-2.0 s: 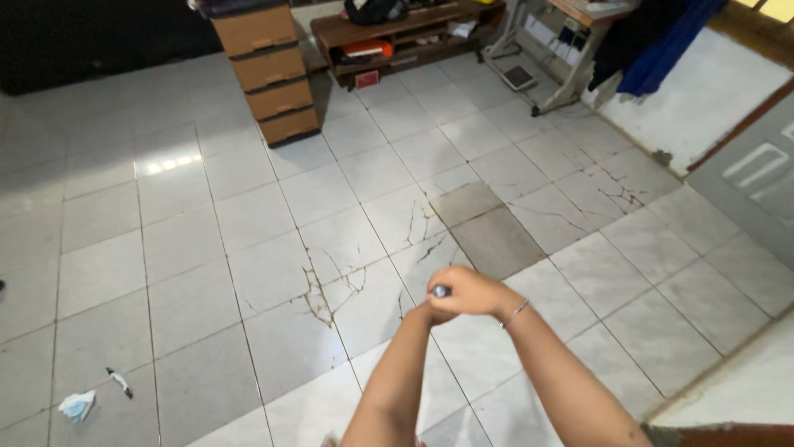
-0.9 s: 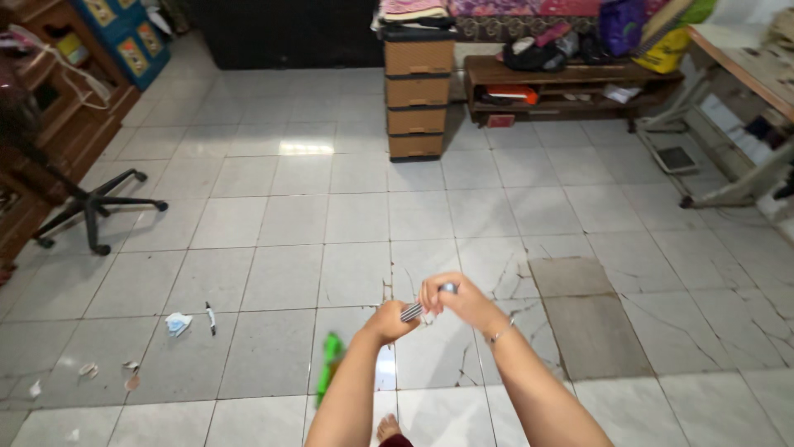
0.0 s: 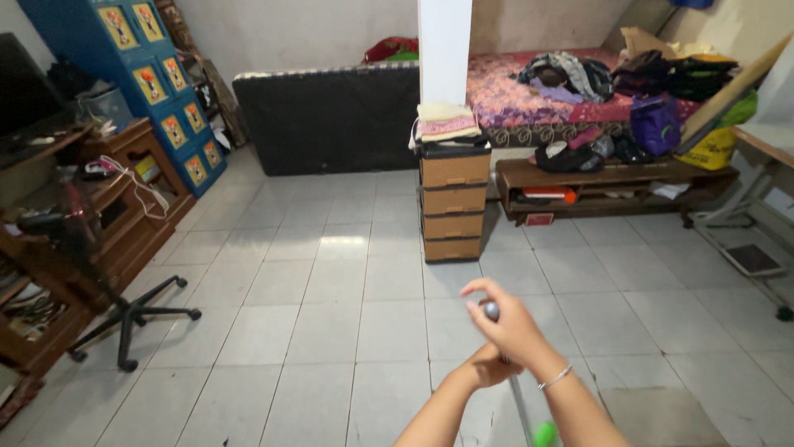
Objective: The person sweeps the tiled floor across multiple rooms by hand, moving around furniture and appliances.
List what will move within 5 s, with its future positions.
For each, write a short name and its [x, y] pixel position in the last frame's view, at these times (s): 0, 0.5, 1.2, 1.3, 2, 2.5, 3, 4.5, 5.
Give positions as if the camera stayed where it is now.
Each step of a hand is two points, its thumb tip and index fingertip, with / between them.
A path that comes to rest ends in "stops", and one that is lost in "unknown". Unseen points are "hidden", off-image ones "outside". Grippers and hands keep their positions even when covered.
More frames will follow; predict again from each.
green broom with striped handle: [516, 391] [513, 309] [456, 272] [437, 260] [371, 246] [428, 187] [389, 201] [381, 125] [371, 138]
left hand: [530, 361]/[531, 353] [526, 312]/[527, 308] [465, 264]/[452, 273] [447, 256]/[441, 260] [406, 236]/[400, 243] [436, 189]/[432, 201] [395, 205]/[392, 217] [384, 126]/[380, 135] [377, 141]/[373, 148]
right hand: [470, 311]/[465, 299] [488, 282]/[478, 286] [453, 226]/[452, 229] [440, 224]/[440, 226] [428, 193]/[424, 195] [404, 146]/[411, 153] [362, 164]/[372, 169] [356, 81]/[364, 89] [357, 98]/[365, 104]

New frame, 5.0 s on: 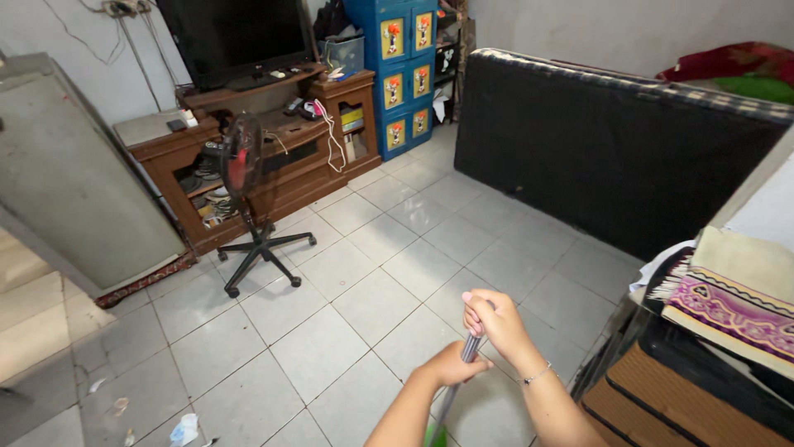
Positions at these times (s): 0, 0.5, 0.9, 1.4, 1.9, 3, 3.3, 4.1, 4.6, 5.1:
green broom with striped handle: [455, 382] [431, 331] [413, 278] [437, 206] [399, 198] [462, 122] [458, 125] [368, 152] [389, 95] [351, 103]
left hand: [489, 367]/[470, 374] [460, 332]/[445, 337] [435, 283]/[425, 286] [451, 197]/[446, 203] [412, 200]/[410, 202] [467, 131]/[464, 138] [463, 136]/[460, 144] [390, 145]/[385, 150] [397, 95]/[392, 101] [356, 114]/[354, 115]
right hand: [467, 297]/[478, 319] [473, 274]/[482, 290] [463, 234]/[468, 244] [419, 142]/[428, 155] [383, 148]/[393, 159] [454, 75]/[459, 88] [447, 83]/[452, 94] [405, 101]/[408, 110] [378, 54]/[378, 61] [330, 91]/[333, 96]

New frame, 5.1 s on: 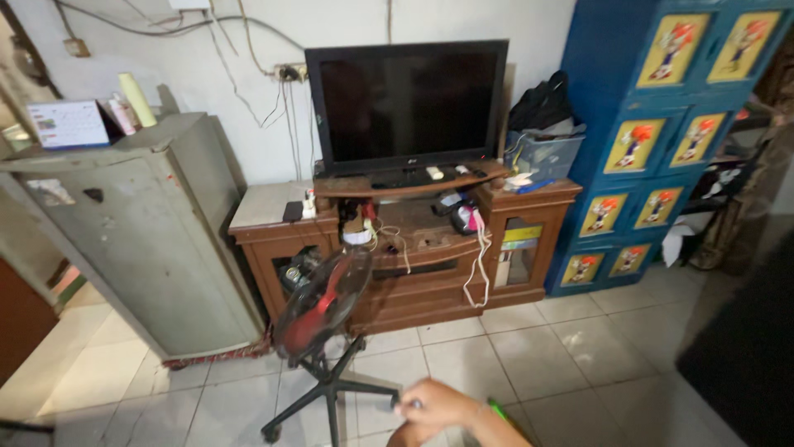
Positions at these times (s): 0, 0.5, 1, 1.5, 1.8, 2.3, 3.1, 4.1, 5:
green broom with striped handle: [453, 410] [380, 399] [350, 368] [301, 374] [275, 416] outside outside outside outside
left hand: [462, 409]/[460, 399] [383, 369]/[378, 380] [349, 339]/[347, 351] [316, 351]/[309, 358] [287, 350]/[282, 362] outside outside outside outside
right hand: [400, 413]/[407, 416] [333, 320]/[345, 336] [309, 295]/[321, 310] [304, 317]/[313, 329] [280, 289]/[296, 303] [222, 407]/[241, 413] outside outside outside

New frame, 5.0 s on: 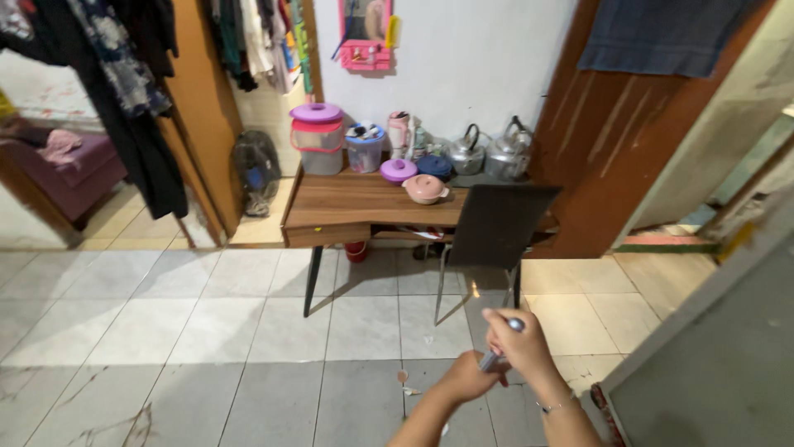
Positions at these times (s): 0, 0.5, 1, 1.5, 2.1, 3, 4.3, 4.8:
green broom with striped handle: [478, 375] [295, 360] [227, 375] [351, 319] [341, 299] [222, 358] [247, 345] [308, 365]
left hand: [507, 369]/[505, 381] [348, 325]/[343, 339] [292, 355]/[285, 352] [398, 321]/[403, 318] [372, 305]/[377, 297] [284, 349]/[284, 346] [313, 347]/[310, 352] [360, 363]/[362, 365]
right hand: [486, 314]/[498, 340] [321, 247]/[341, 266] [287, 323]/[291, 336] [387, 271]/[385, 285] [303, 270]/[313, 281] [277, 315]/[276, 328] [313, 289]/[311, 299] [346, 298]/[349, 315]

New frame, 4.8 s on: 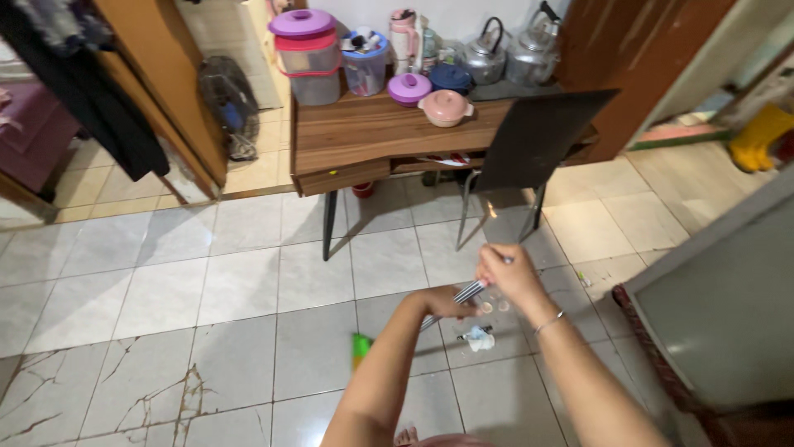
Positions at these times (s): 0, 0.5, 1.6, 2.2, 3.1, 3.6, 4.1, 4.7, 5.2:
green broom with striped handle: [428, 322] [555, 307] [673, 309] [618, 243] [512, 180] [464, 188] [556, 144] [459, 129] [450, 136]
crumpled light blue face mask: [479, 339] [530, 337] hidden [582, 235] hidden hidden hidden hidden [550, 271]
round pinkish scrap: [494, 298] hidden [556, 299] [544, 278] [533, 258] stops
small orange-brown wrapper scrap: [486, 307] hidden [631, 303] [562, 276] [524, 262] stops
left hand: [480, 316]/[472, 314] [589, 312]/[577, 306] [683, 308]/[679, 302] [643, 248]/[627, 251] [553, 179]/[548, 185] [501, 202]/[496, 197] [579, 155]/[574, 162] [481, 142]/[476, 145] [474, 154]/[469, 149]
right hand: [481, 252]/[488, 273] [583, 275]/[589, 291] [743, 257]/[760, 285] [687, 144]/[692, 170] [592, 89]/[589, 100] [541, 134]/[541, 146] [600, 80]/[597, 92] [501, 92]/[500, 99] [477, 129]/[479, 133]

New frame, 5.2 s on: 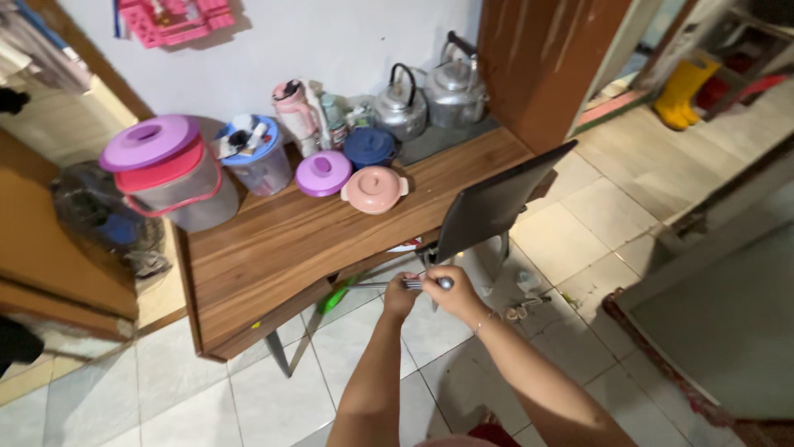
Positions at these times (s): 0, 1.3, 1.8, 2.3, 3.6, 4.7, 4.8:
green broom with striped handle: [387, 286] [347, 341] [461, 330] [487, 313] [666, 270] outside outside
left hand: [424, 287]/[416, 279] [399, 338]/[392, 339] [502, 314]/[489, 326] [506, 308]/[496, 310] [690, 291]/[678, 282] outside outside
right hand: [424, 286]/[428, 290] [398, 320]/[398, 329] [497, 269]/[505, 289] [546, 240]/[539, 252] [772, 179]/[762, 198] outside outside

